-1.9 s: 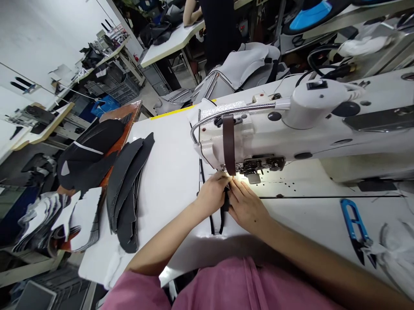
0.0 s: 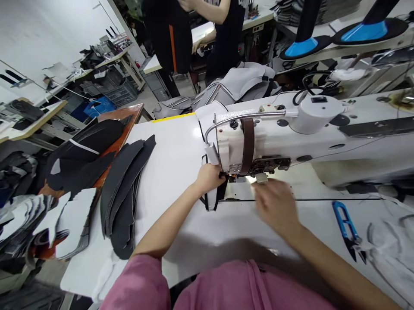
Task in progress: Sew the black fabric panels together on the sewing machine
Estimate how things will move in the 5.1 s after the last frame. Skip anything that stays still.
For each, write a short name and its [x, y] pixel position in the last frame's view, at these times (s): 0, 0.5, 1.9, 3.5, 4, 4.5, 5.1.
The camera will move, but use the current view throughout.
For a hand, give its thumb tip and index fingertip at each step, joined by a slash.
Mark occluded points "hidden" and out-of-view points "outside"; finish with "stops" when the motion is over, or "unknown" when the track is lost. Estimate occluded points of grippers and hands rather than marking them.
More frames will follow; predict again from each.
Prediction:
grey-backed fabric panel with black edging: [211, 155] [182, 166] [208, 146] hidden hidden hidden hidden
black fabric panel with orange piping: hidden hidden hidden hidden [166, 241] [176, 234] [185, 239]
curved dark grey fabric piece: [120, 177] [120, 177] [120, 177] [120, 177] [120, 177] [133, 183] [150, 193]
left hand: [220, 176]/[219, 175] [226, 190]/[230, 185] [227, 186]/[229, 183] unknown
right hand: [256, 188]/[249, 181] [248, 195]/[240, 198] [233, 205]/[227, 196] unknown

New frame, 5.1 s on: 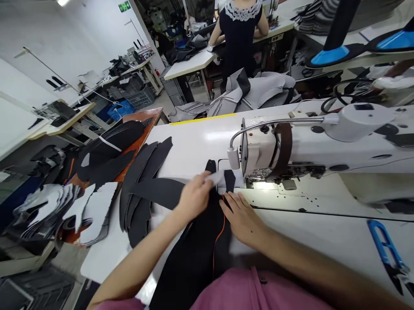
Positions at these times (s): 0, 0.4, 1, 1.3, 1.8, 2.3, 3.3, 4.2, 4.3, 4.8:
black fabric panel with orange piping: [201, 241] [215, 247] [218, 247] [218, 249] [218, 250] [217, 250] [220, 242] [223, 215] [222, 197] [222, 178]
curved dark grey fabric piece: [165, 191] [186, 195] [192, 191] [193, 190] [194, 191] [198, 192] [209, 197] [229, 184] [229, 183] [225, 170]
left hand: [201, 187]/[210, 180] [236, 207]/[247, 196] [243, 200]/[253, 194] [245, 201]/[251, 195] [247, 204]/[250, 198] [249, 199]/[249, 193] [252, 200]/[250, 198] [248, 204]/[250, 196] [247, 207]/[251, 196] [245, 202]/[250, 194]
right hand: [233, 217]/[221, 202] [248, 228]/[235, 211] [254, 227]/[241, 208] [255, 227]/[242, 208] [254, 226]/[244, 209] [260, 227]/[247, 214] [255, 219]/[248, 210] [259, 220]/[252, 216] [261, 223]/[254, 224] [247, 233]/[248, 210]

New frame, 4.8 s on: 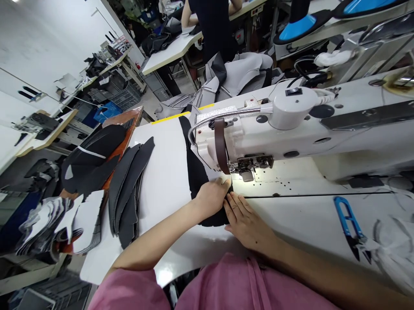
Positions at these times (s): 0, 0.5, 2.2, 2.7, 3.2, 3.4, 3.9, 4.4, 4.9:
black fabric panel with orange piping: [199, 174] [199, 165] [184, 159] [169, 157] [170, 185] [170, 196] [160, 212] stops
curved dark grey fabric piece: [208, 164] [201, 146] [182, 148] [167, 147] hidden hidden hidden hidden hidden
small white-backed fabric piece: [69, 218] [69, 218] [69, 218] [71, 214] [19, 229] [38, 195] [155, 202] [154, 204] [150, 215]
small white-backed fabric piece: hidden hidden hidden hidden hidden [81, 178] [177, 197] [177, 204] [77, 202]
left hand: [221, 194]/[228, 185] [216, 183]/[225, 182] [179, 172]/[182, 166] [78, 215]/[72, 219] [34, 221]/[43, 220] [65, 206]/[74, 205] [156, 195]/[159, 201] [152, 203]/[155, 206] [93, 203]/[90, 195]
right hand: [224, 223]/[224, 201] [226, 228]/[223, 204] [213, 205]/[205, 187] [171, 144]/[174, 127] unknown

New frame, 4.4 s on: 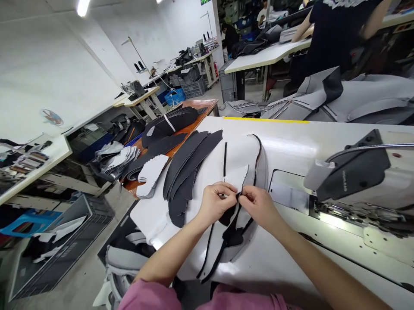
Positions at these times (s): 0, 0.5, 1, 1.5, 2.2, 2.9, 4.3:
black fabric panel with orange piping: [233, 211] [233, 211] [237, 202] [274, 211] [286, 197] [290, 201] [295, 192]
small white-backed fabric piece: [235, 198] [229, 207] [225, 172] [295, 202] [307, 210] [305, 211] [315, 214]
small white-backed fabric piece: [231, 205] [153, 156] [162, 160] stops
left hand: [231, 195]/[233, 200] [178, 165]/[177, 158] [211, 177]/[220, 171] [300, 203]/[297, 194] [306, 199]/[307, 193] [312, 227]/[309, 229] [318, 224]/[317, 225]
right hand: [243, 198]/[251, 203] [242, 203]/[246, 214] [258, 233]/[244, 230] [317, 244]/[301, 231] [326, 240]/[315, 223] [308, 257]/[305, 235] [310, 252]/[310, 227]

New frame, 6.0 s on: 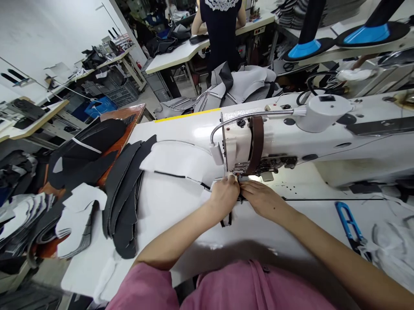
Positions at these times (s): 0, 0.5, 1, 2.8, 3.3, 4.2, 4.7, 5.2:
black fabric panel with orange piping: [184, 164] [187, 163] [199, 147] hidden hidden hidden hidden hidden
black fabric panel with orange piping and grey border: hidden hidden hidden outside hidden [180, 217] [175, 219] [195, 242]
curved dark grey fabric piece: [120, 179] [120, 179] [120, 179] hidden hidden [128, 178] [126, 174] [152, 192]

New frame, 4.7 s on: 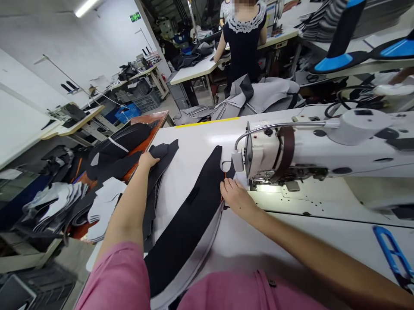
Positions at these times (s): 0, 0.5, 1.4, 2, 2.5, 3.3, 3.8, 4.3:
black fabric panel with orange piping and grey border: [191, 220] [210, 245] [218, 250] [220, 252] [220, 253] [222, 247] [223, 248] [219, 241]
curved dark grey fabric piece: [148, 172] [174, 190] [198, 192] [201, 191] [204, 191] [211, 191] [219, 194] [223, 197]
left hand: [159, 160]/[149, 155] [211, 185]/[217, 173] [246, 200]/[252, 195] [250, 200]/[252, 199] [250, 202]/[251, 202] [254, 197]/[251, 196] [254, 200]/[251, 198] [253, 201]/[252, 196]
right hand: [228, 191]/[220, 184] [249, 218]/[234, 212] [256, 230]/[242, 218] [259, 230]/[246, 218] [260, 228]/[248, 217] [258, 218]/[255, 220] [257, 221]/[251, 211] [258, 223]/[252, 211]

